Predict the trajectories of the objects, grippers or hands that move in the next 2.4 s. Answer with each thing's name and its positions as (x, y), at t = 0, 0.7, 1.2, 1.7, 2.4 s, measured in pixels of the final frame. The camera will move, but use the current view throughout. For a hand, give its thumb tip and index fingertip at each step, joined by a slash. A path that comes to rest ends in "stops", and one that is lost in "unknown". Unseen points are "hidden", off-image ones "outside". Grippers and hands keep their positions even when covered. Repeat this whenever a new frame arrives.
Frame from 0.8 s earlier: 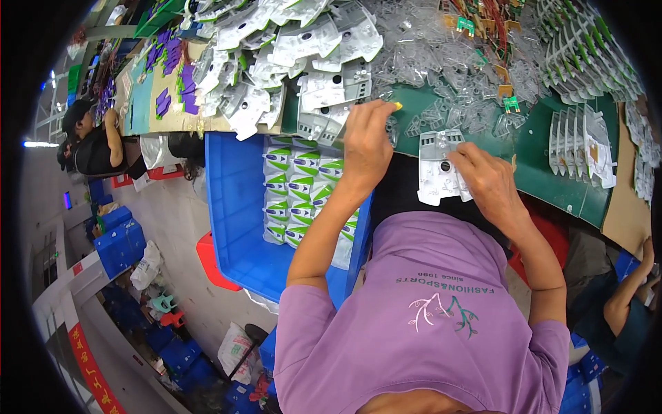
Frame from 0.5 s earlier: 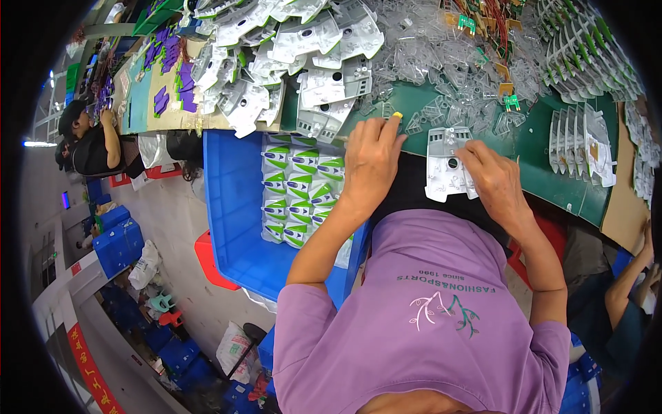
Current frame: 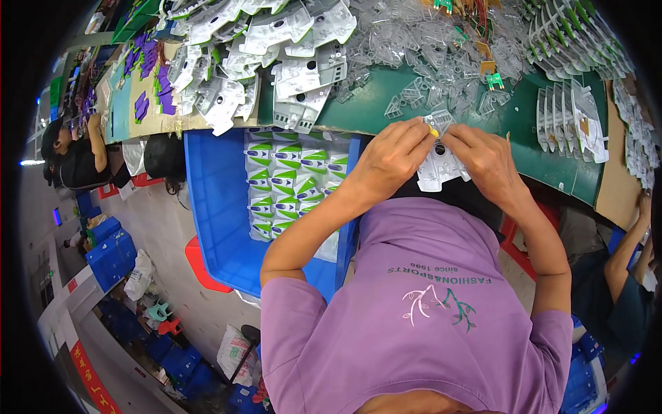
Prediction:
white plastic housing: (441, 153) (443, 150) (444, 151) (444, 151) (594, 124)
small tan circuit board with wires: hidden hidden (454, 178) (435, 174) (589, 141)
left hand: (420, 152)/(434, 135) (432, 145)/(442, 116) (431, 147)/(455, 119) (429, 140)/(451, 112) (440, 150)/(448, 140)
right hand: (461, 152)/(451, 138) (461, 169)/(462, 141) (473, 176)/(464, 161) (483, 180)/(477, 158) (615, 161)/(618, 152)

